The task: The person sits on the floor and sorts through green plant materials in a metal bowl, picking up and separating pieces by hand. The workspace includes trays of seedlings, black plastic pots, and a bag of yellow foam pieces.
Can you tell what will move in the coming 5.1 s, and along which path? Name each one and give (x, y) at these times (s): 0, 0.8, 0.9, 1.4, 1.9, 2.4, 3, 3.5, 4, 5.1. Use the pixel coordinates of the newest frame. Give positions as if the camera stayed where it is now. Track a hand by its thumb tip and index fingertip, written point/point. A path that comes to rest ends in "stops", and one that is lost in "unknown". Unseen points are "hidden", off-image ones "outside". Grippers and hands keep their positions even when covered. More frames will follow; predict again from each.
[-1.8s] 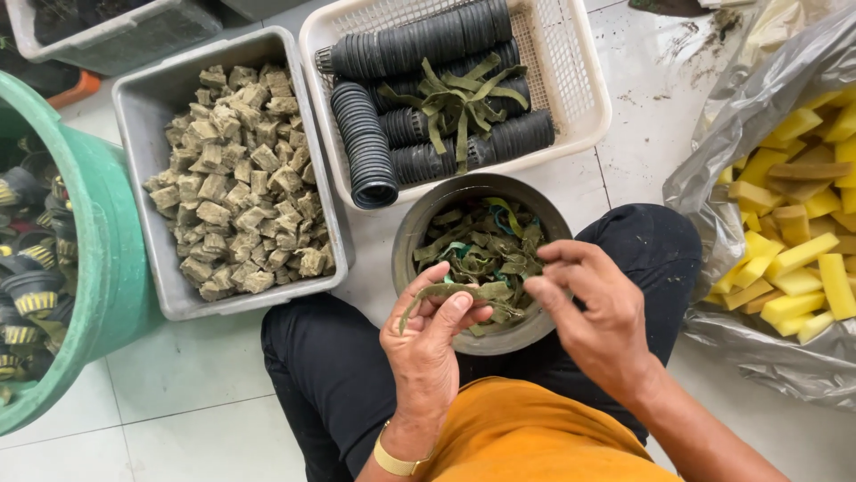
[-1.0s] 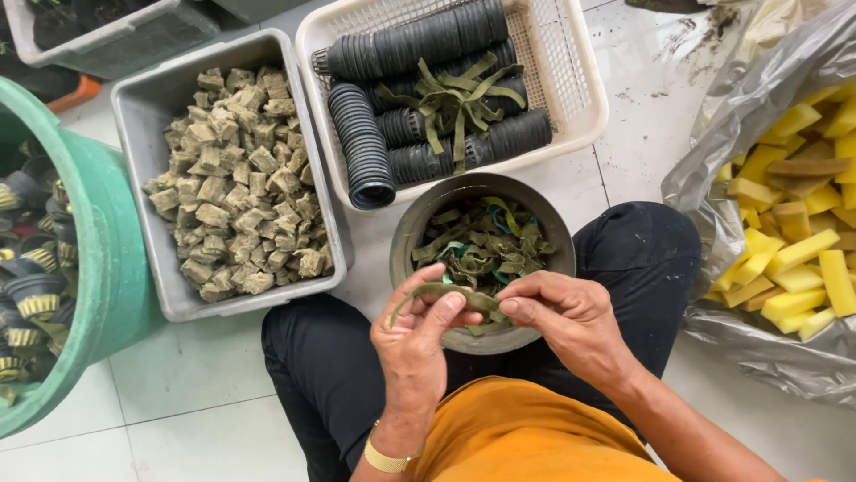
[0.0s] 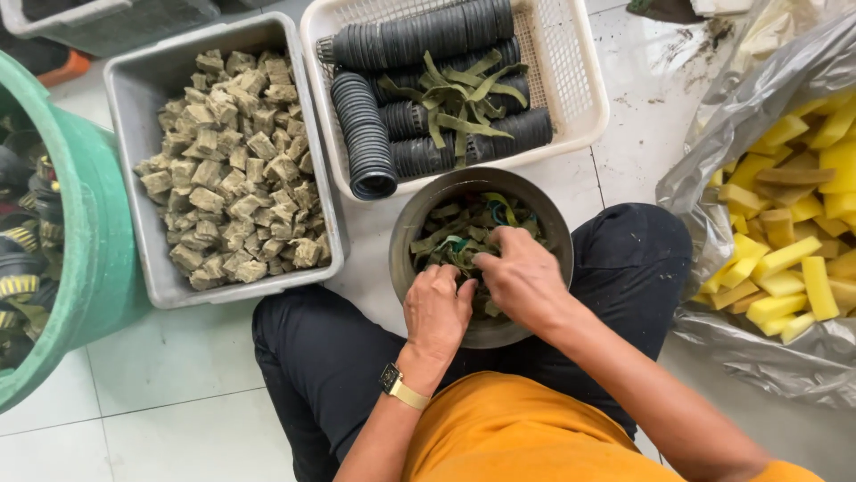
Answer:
long olive green fabric strip: hidden (506, 262) (508, 262) (510, 269) (518, 300) (508, 301) (508, 301) (504, 300) (517, 298) (484, 296)
left hand: (471, 283)/(458, 279) (488, 273)/(487, 244) (494, 276)/(502, 257) (506, 278)/(506, 268) (513, 298)/(516, 280) (507, 298)/(513, 285) (500, 303)/(509, 281) (492, 312)/(504, 283) (513, 310)/(520, 299) (480, 287)/(487, 278)
right hand: (487, 270)/(480, 255) (527, 267)/(519, 263) (525, 267)/(517, 265) (526, 271)/(520, 265) (526, 270)/(530, 264) (522, 294)/(506, 270) (520, 290)/(525, 273) (545, 270)/(544, 256) (527, 295)/(531, 290) (531, 282)/(537, 266)

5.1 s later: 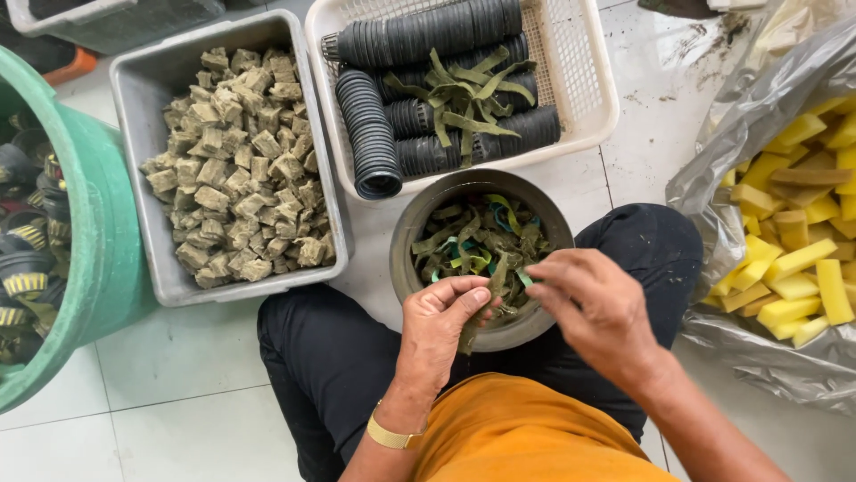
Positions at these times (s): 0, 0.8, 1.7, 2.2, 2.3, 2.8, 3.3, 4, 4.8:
long olive green fabric strip: (487, 300) (502, 322) (496, 317) (499, 320) (500, 316) (501, 322) (500, 323) (508, 322) (497, 340)
left hand: (483, 291)/(489, 281) (509, 306)/(516, 295) (495, 310)/(504, 293) (499, 309)/(505, 301) (498, 306)/(504, 294) (504, 302)/(513, 296) (499, 305)/(508, 293) (514, 313)/(523, 312) (507, 300)/(517, 312)
right hand: (534, 286)/(540, 270) (520, 297)/(526, 289) (535, 287)/(542, 279) (565, 266)/(567, 270) (544, 285)/(547, 284) (552, 280)/(555, 274) (549, 279)/(554, 273) (538, 292)/(532, 292) (531, 306)/(520, 290)

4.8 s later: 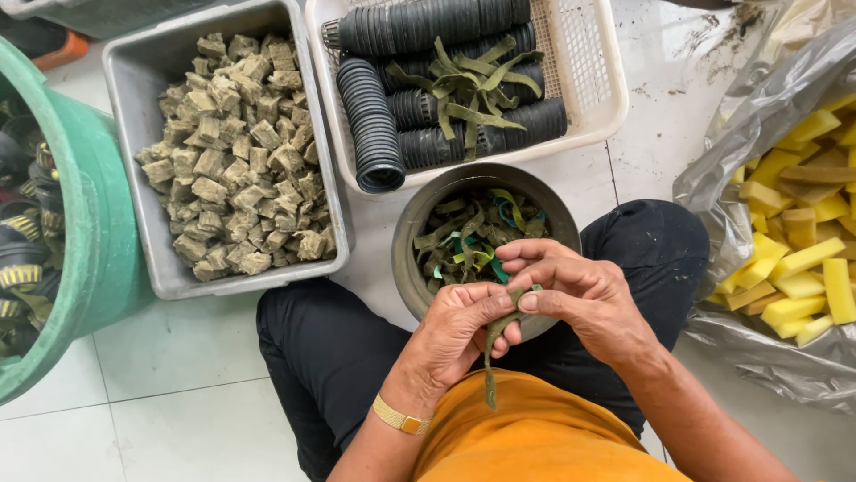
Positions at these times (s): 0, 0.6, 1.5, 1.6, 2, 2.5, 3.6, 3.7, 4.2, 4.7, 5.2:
long olive green fabric strip: (495, 335) (516, 320) (514, 296) (508, 291) (521, 298) (512, 295) (506, 302) (502, 297) (507, 295) (505, 305) (485, 295)
left hand: (505, 294)/(515, 306) (515, 308)/(521, 301) (504, 295)/(512, 289) (488, 294)/(498, 287) (507, 301)/(519, 294) (499, 294)/(503, 288) (497, 298)/(503, 291) (494, 291)/(500, 282) (493, 296)/(501, 287) (500, 306)/(502, 297) (475, 296)/(480, 285)
right hand: (530, 300)/(519, 284) (538, 290)/(537, 293) (528, 292)/(534, 285) (547, 273)/(550, 269) (531, 298)/(529, 292) (547, 285)/(541, 281) (532, 304)/(525, 290) (531, 298)/(530, 277) (558, 268)/(559, 264) (552, 270)/(552, 266) (528, 304)/(529, 280)

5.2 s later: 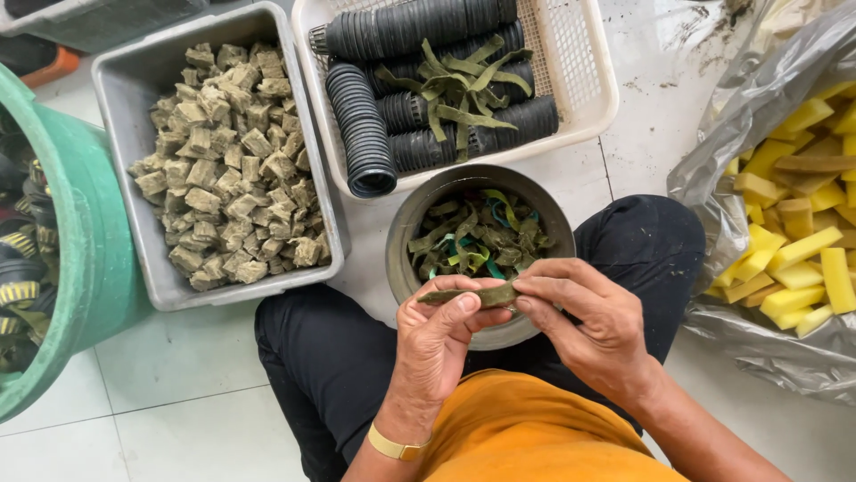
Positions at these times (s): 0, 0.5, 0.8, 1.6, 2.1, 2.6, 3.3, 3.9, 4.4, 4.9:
long olive green fabric strip: (479, 296) (480, 275) (475, 275) (479, 283) (476, 287) (479, 290) (477, 285) (469, 294) (450, 276) (517, 91)
left hand: (469, 297)/(475, 286) (491, 297)/(488, 287) (483, 290)/(482, 281) (486, 300)/(487, 289) (484, 302)/(482, 290) (483, 295)/(482, 284) (485, 292)/(483, 286) (478, 300)/(477, 291) (475, 282)/(474, 277) (443, 257)/(439, 238)
right hand: (522, 304)/(523, 280) (518, 302)/(514, 288) (526, 293)/(529, 278) (528, 293)/(529, 279) (548, 278)/(545, 272) (569, 265)/(568, 262) (521, 290)/(524, 273) (539, 282)/(531, 268) (501, 306)/(495, 284) (551, 134)/(539, 91)

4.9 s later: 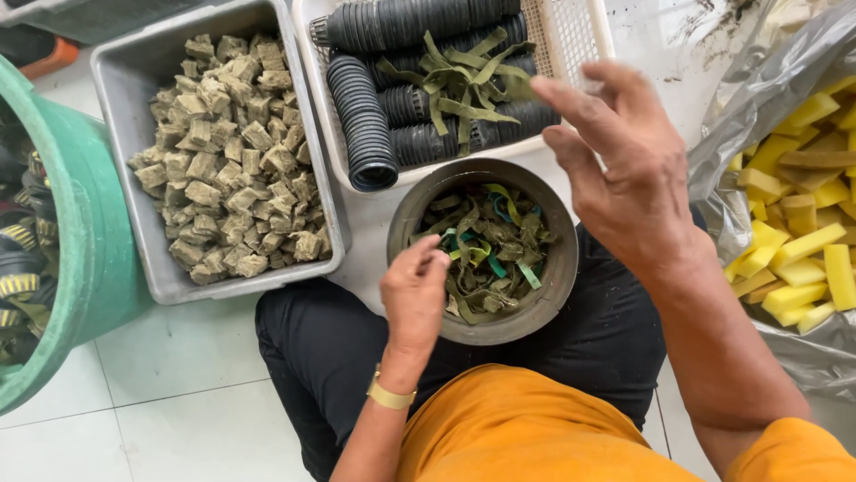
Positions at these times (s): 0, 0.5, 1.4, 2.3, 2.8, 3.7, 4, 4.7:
long olive green fabric strip: (518, 84) (458, 25) stops
lime green fabric strip: hidden (482, 251) (462, 263) (494, 284) (492, 272) (507, 292) (520, 300) (516, 313)
left hand: (442, 253)/(438, 235) (440, 261)/(439, 245) (432, 228)/(445, 216) (488, 287)/(470, 223) (485, 277)/(493, 247) (506, 293)/(488, 232) (524, 305)/(511, 239) (518, 314)/(511, 250)
right hand: (552, 128)/(539, 84) (500, 263)/(500, 255) (533, 286)/(531, 282) (514, 280)/(516, 263) (510, 281)/(501, 261) (538, 286)/(535, 270) (531, 278)/(525, 272) (565, 245)/(551, 256)

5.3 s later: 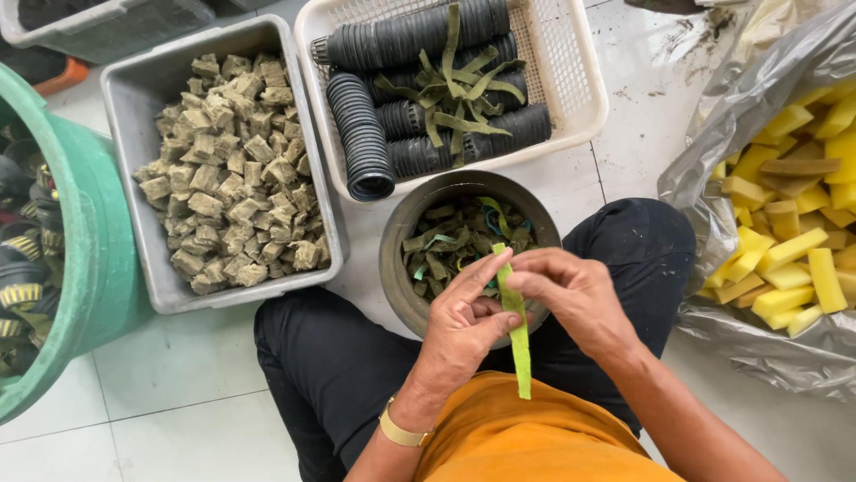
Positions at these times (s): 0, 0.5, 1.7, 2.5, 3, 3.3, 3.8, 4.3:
lime green fabric strip: (515, 317) (497, 294) (500, 294) (494, 297) (495, 286) (486, 126) (441, 115) (441, 115)
left hand: (516, 319)/(507, 252) (491, 286)/(471, 232) (505, 313)/(515, 277) (493, 313)/(481, 238) (489, 320)/(480, 252) (434, 273)/(439, 248) (410, 282)/(411, 259) (468, 284)/(474, 266)
right hand: (521, 279)/(513, 274) (518, 291)/(512, 280) (508, 296)/(504, 281) (515, 284)/(524, 281) (508, 266)/(502, 261) (517, 101)/(511, 95) (493, 237)/(490, 230) (495, 276)/(493, 269)

